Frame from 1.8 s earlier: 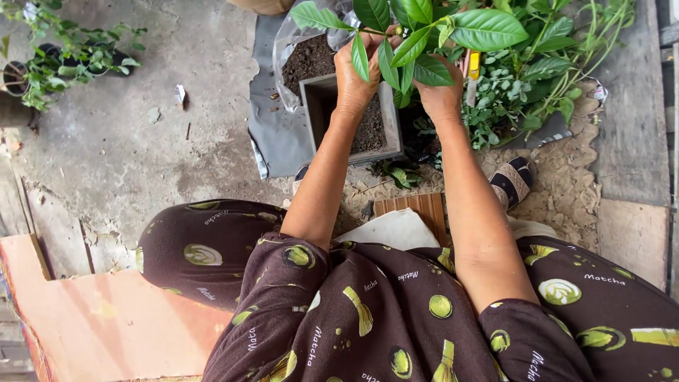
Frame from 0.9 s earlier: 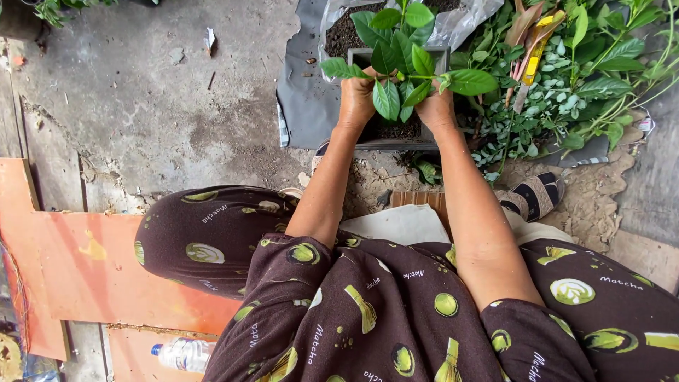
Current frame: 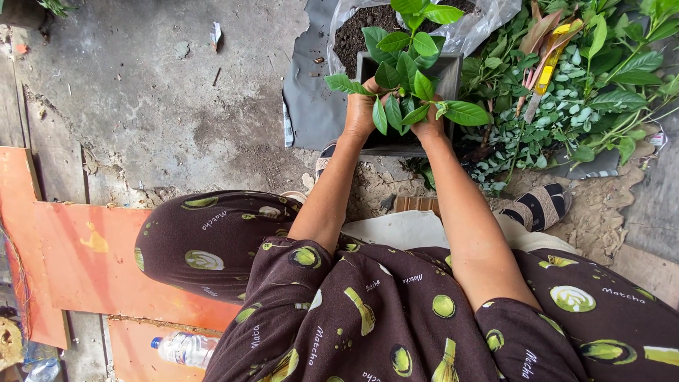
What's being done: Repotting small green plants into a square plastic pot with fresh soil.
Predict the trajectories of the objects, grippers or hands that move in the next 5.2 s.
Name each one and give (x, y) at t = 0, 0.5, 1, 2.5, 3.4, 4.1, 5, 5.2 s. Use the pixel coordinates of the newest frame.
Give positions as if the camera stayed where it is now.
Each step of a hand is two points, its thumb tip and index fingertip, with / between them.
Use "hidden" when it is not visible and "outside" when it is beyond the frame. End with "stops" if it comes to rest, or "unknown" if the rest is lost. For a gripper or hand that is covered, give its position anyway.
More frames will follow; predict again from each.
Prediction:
broad-leaved green cutting with bud: (403, 74) (403, 76) (405, 77) (406, 82) (404, 89) (412, 72) (410, 59) (409, 53)
left hand: (396, 93)/(395, 82) (391, 99)/(394, 87) (394, 103)/(397, 89) (388, 110)/(378, 105) (387, 114)/(385, 106) (383, 102)/(383, 93) (378, 86)/(376, 79) (360, 67)/(354, 55)
right hand: (403, 108)/(406, 93) (402, 111)/(406, 94) (396, 113)/(400, 99) (409, 111)/(413, 95) (407, 107)/(410, 96) (422, 98)/(429, 77) (464, 83)/(474, 74) (473, 80)/(481, 74)

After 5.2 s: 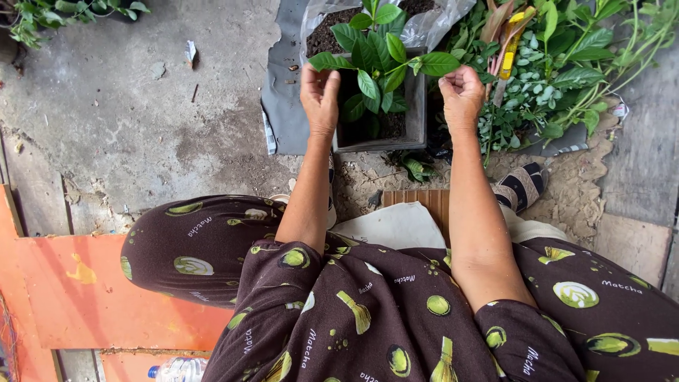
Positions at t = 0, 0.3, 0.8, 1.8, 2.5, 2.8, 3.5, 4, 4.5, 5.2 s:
broad-leaved green cutting with bud: (380, 57) (392, 43) stops
branched green cutting with bright young leaves: (568, 45) (568, 45) (568, 45) outside outside outside (535, 24) (421, 45) (356, 78) (359, 91)
left hand: (336, 73)/(328, 63) (342, 50)/(332, 35) (451, 37)/(465, 34) (549, 48)/(555, 36) (558, 38)/(548, 23) (576, 22)/outside (506, 41)/(508, 30) (418, 65)/(413, 62) (353, 87)/(347, 84) (352, 106)/(346, 104)
right hand: (441, 78)/(447, 71) (460, 76)/(466, 63) (541, 82)/(551, 74) (556, 79)/(561, 73) (565, 66)/(567, 63) (568, 63)/(586, 52) (507, 88)/(524, 73) (435, 97)/(446, 78) (384, 104)/(385, 101) (395, 117)/(391, 97)

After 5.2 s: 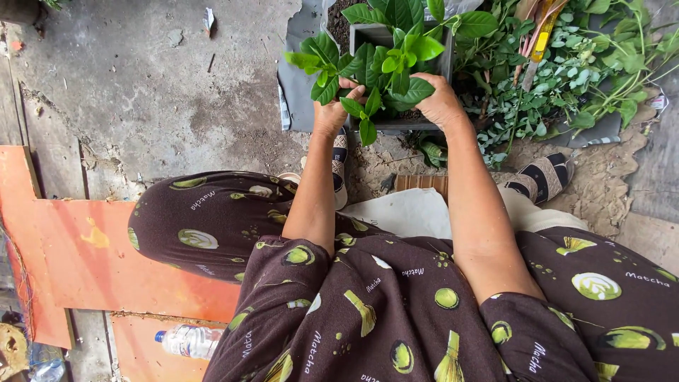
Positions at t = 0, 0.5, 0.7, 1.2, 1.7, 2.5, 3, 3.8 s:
branched green cutting with bright young leaves: (371, 72) (374, 80) (374, 83) (375, 88) (378, 94) (385, 92) (387, 65) (401, 65)
left hand: (362, 89)/(356, 86) (364, 91)/(359, 89) (364, 96)/(357, 93) (364, 104)/(357, 100) (366, 107)/(358, 103) (369, 109)/(360, 101) (352, 88)/(348, 72) (373, 63)/(357, 49)
right hand: (409, 101)/(406, 80) (409, 102)/(409, 86) (404, 109)/(406, 92) (383, 116)/(380, 107) (388, 118)/(383, 113) (383, 119)/(388, 108) (417, 98)/(416, 86) (418, 93)/(434, 69)

